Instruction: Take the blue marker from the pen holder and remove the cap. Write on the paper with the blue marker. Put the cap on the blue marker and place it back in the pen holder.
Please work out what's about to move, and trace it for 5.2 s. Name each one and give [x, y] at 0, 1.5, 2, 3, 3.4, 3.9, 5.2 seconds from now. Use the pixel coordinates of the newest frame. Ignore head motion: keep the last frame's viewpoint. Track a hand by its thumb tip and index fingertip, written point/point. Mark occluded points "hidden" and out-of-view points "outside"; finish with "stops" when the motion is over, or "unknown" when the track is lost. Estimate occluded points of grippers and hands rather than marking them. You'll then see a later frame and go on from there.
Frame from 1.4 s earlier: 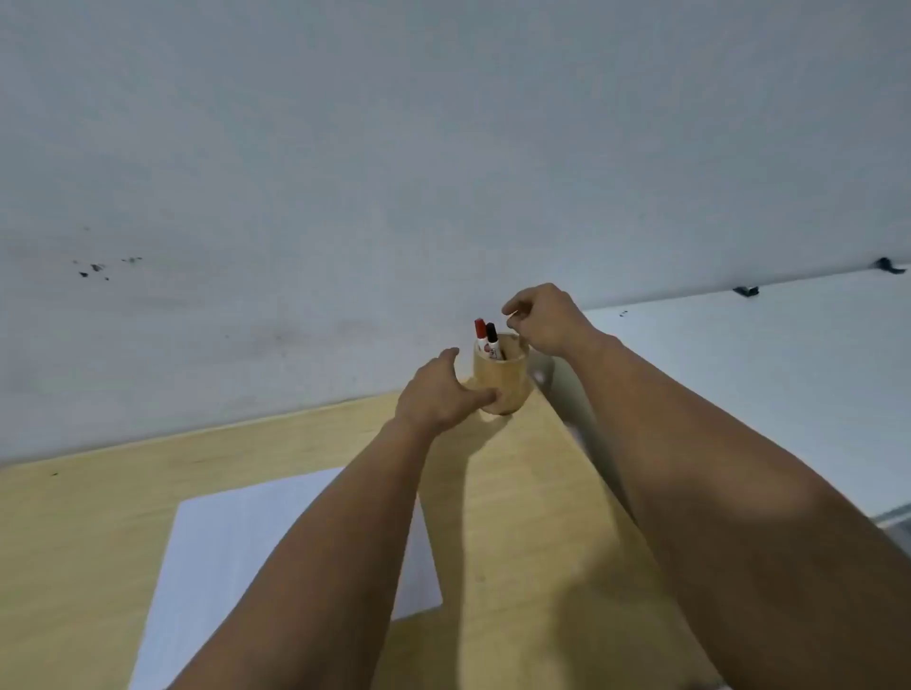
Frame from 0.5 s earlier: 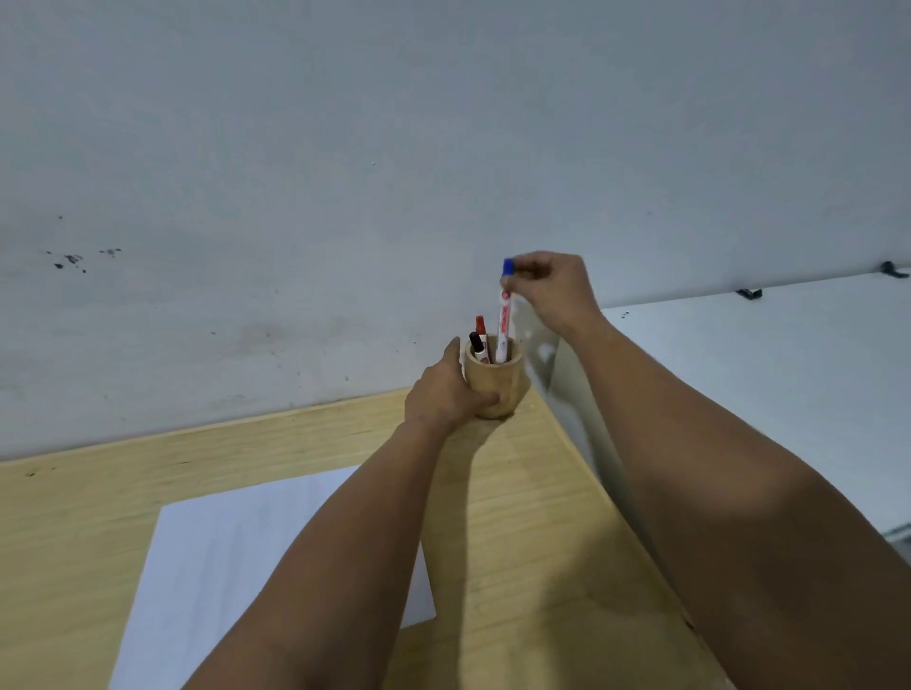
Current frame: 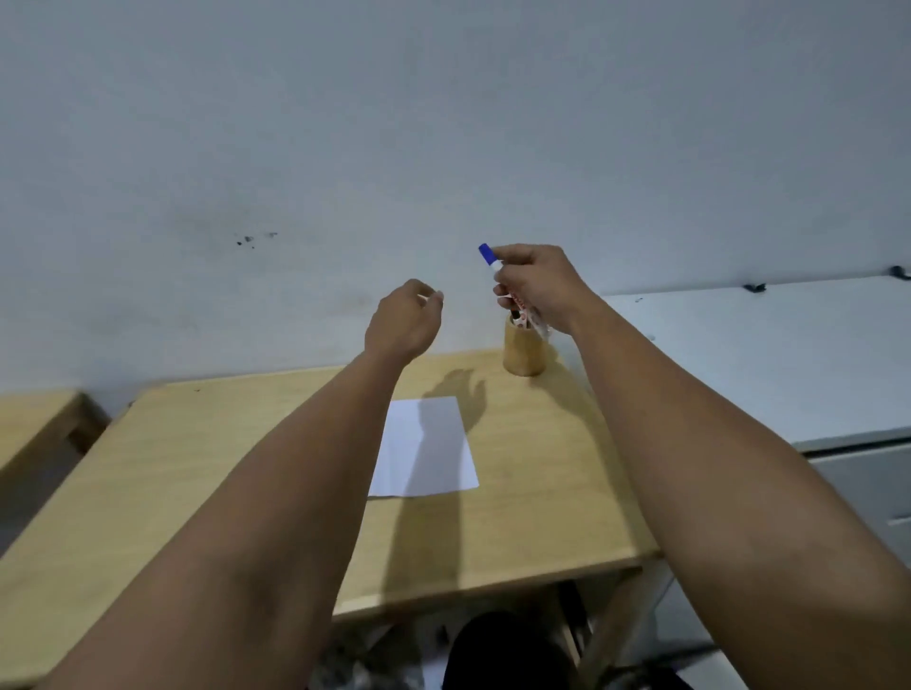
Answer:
blue marker with white barrel: [508, 286] [396, 361] [357, 417] [319, 395] [333, 406] [325, 407] [342, 368]
blue marker cap: [487, 253] hidden hidden [258, 430] [258, 430] [258, 430] [270, 417]
white sheet of paper: [406, 448] [406, 448] [375, 451] stops
left hand: [440, 291]/[431, 297] [272, 420]/[254, 428] [297, 464]/[293, 440] [297, 498]/[292, 457] [286, 494]/[273, 453] [287, 504]/[269, 448] [262, 413]/[269, 406]
right hand: [501, 278]/[489, 258] [393, 368]/[376, 349] [338, 414]/[345, 399] [286, 391]/[285, 405] [301, 403]/[305, 422] [295, 404]/[297, 424] [327, 377]/[308, 360]

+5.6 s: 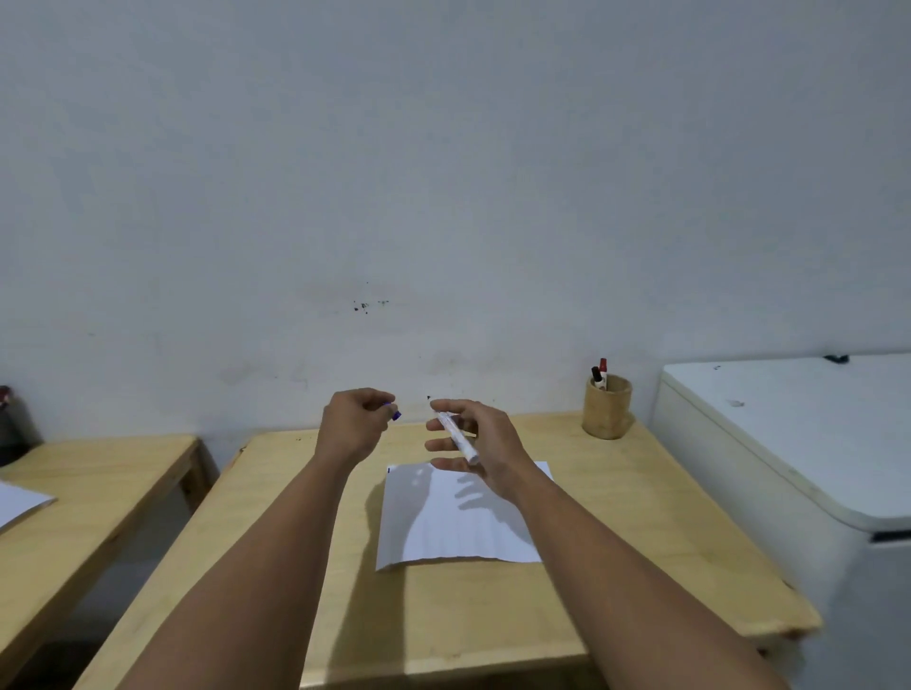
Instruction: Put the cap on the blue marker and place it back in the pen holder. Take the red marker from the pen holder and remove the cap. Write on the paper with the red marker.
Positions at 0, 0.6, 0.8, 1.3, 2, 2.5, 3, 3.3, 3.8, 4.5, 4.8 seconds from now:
blue marker with white barrel: [455, 434] [444, 413] [455, 414] [592, 366] [609, 383] [599, 382] stops
blue marker cap: [394, 415] [422, 390] [438, 397] [592, 331] [613, 363] [593, 365] stops
red marker with white barrel: [603, 377] [603, 377] [603, 377] [603, 377] [603, 377] [636, 311] [496, 420] [423, 444] [456, 425] [441, 430] [421, 458]
red marker cap: [602, 364] [602, 364] [602, 364] [602, 364] [602, 364] [644, 265] [457, 394] [384, 424] [374, 446] [360, 474] [360, 474]
left hand: [391, 408]/[395, 405] [414, 380]/[422, 383] [433, 388]/[440, 390] [554, 370]/[547, 344] [613, 415]/[590, 394] [598, 386]/[571, 370] [459, 358]/[461, 406] [379, 409]/[374, 433] [363, 453]/[349, 468] [381, 516]/[365, 504] [394, 537]/[363, 484]
right hand: [446, 413]/[429, 413] [447, 421]/[444, 407] [455, 420]/[453, 408] [590, 353]/[590, 351] [600, 370]/[607, 373] [641, 268]/[636, 273] [473, 399]/[467, 405] [395, 428]/[402, 442] [458, 412]/[445, 402] [416, 426]/[409, 430] [392, 445]/[398, 469]

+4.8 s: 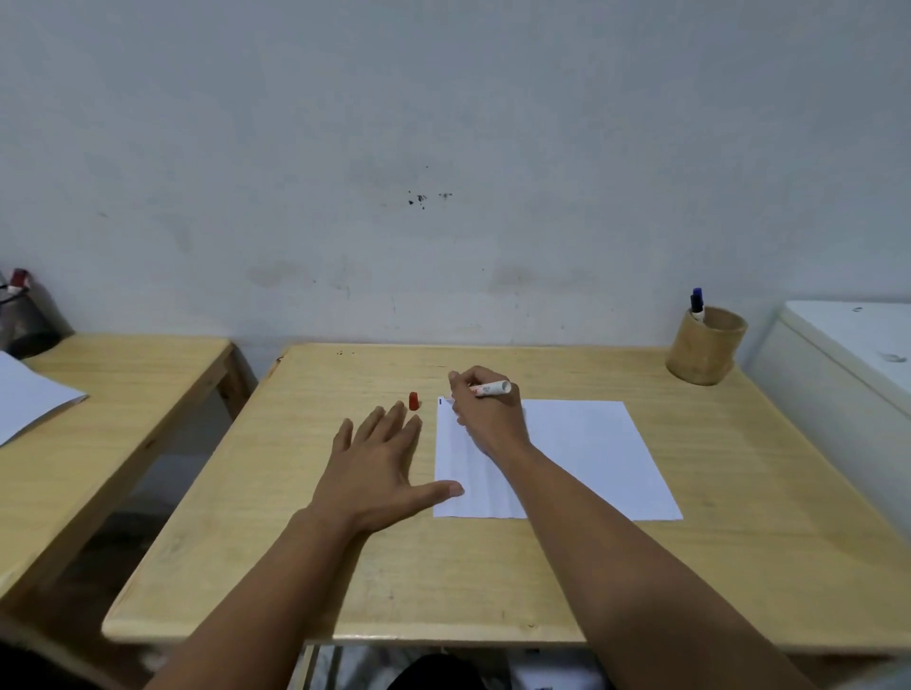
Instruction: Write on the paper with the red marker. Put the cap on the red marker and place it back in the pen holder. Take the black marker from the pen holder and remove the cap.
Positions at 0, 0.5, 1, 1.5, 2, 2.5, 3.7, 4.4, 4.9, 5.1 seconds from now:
red marker with white barrel: [485, 390] [482, 388] [480, 388] [491, 369] [510, 371] [526, 371] [787, 266] [732, 309] [732, 309] hidden
red marker cap: [413, 401] [413, 401] [413, 401] [413, 401] [442, 371] [479, 333] [777, 226] [704, 296] stops
black marker with white barrel: [697, 316] [697, 316] [697, 316] [697, 316] [697, 316] [697, 316] hidden [699, 319] [751, 268] [751, 250]
black marker cap: [696, 303] [696, 303] [696, 303] [696, 303] [696, 303] [696, 303] [696, 303] [696, 304] [774, 210] [741, 209]
left hand: [456, 480]/[416, 412] [457, 485]/[415, 412] [456, 486]/[415, 413] [433, 421]/[402, 391] [412, 389]/[420, 391] [469, 324]/[477, 320] [702, 347]/[668, 313] [713, 359]/[699, 331] [736, 352]/[693, 302] [702, 311]/[671, 294]
right hand: [452, 372]/[457, 400] [457, 388]/[461, 406] [453, 389]/[457, 407] [449, 349]/[457, 377] [503, 356]/[488, 343] [520, 382]/[513, 359] [765, 258]/[770, 251] [688, 309]/[698, 307] [768, 218]/[768, 225] [753, 215]/[741, 214]

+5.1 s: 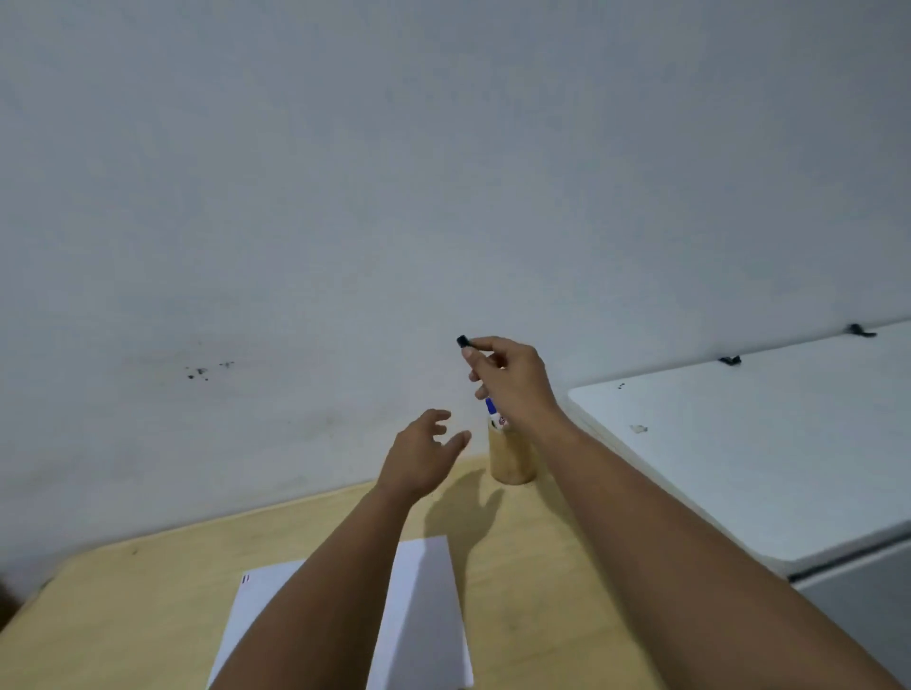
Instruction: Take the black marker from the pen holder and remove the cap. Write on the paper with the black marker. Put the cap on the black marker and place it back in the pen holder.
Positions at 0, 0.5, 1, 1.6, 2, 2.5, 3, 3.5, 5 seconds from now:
black marker with white barrel: [481, 374] [261, 497] [278, 551] [319, 563] [325, 640] [306, 560] [284, 565] [281, 567] [307, 548]
black marker cap: [464, 343] [228, 479] [209, 549] [192, 614] [194, 614] [194, 614] [194, 614] [194, 614] [206, 567]
left hand: [467, 430]/[449, 416] [224, 436]/[212, 504] [130, 514]/[121, 578] [206, 606]/[171, 617] outside/[228, 649] outside/[234, 647] outside/[223, 634] outside/[210, 640] [200, 559]/[209, 555]
right hand: [470, 348]/[465, 347] [239, 488]/[242, 493] [276, 547]/[273, 544] [318, 569]/[320, 550] [305, 650]/[320, 604] [277, 548]/[274, 566] [253, 570]/[263, 590] [258, 575]/[261, 595] [303, 530]/[282, 526]

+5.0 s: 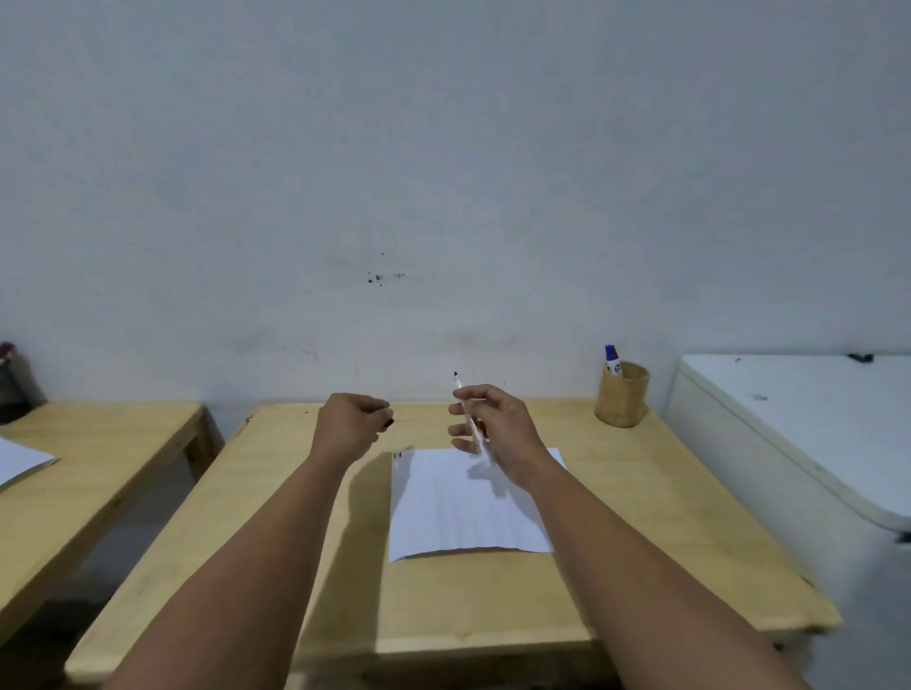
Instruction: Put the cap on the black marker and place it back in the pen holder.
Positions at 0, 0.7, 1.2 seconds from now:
black marker with white barrel: [473, 421] [491, 391] [564, 379]
black marker cap: [387, 423] [466, 367] [543, 359]
left hand: [385, 415]/[388, 415] [464, 355]/[467, 359] [542, 346]/[545, 353]
right hand: [467, 409]/[454, 402] [488, 392]/[488, 383] [559, 386]/[560, 374]

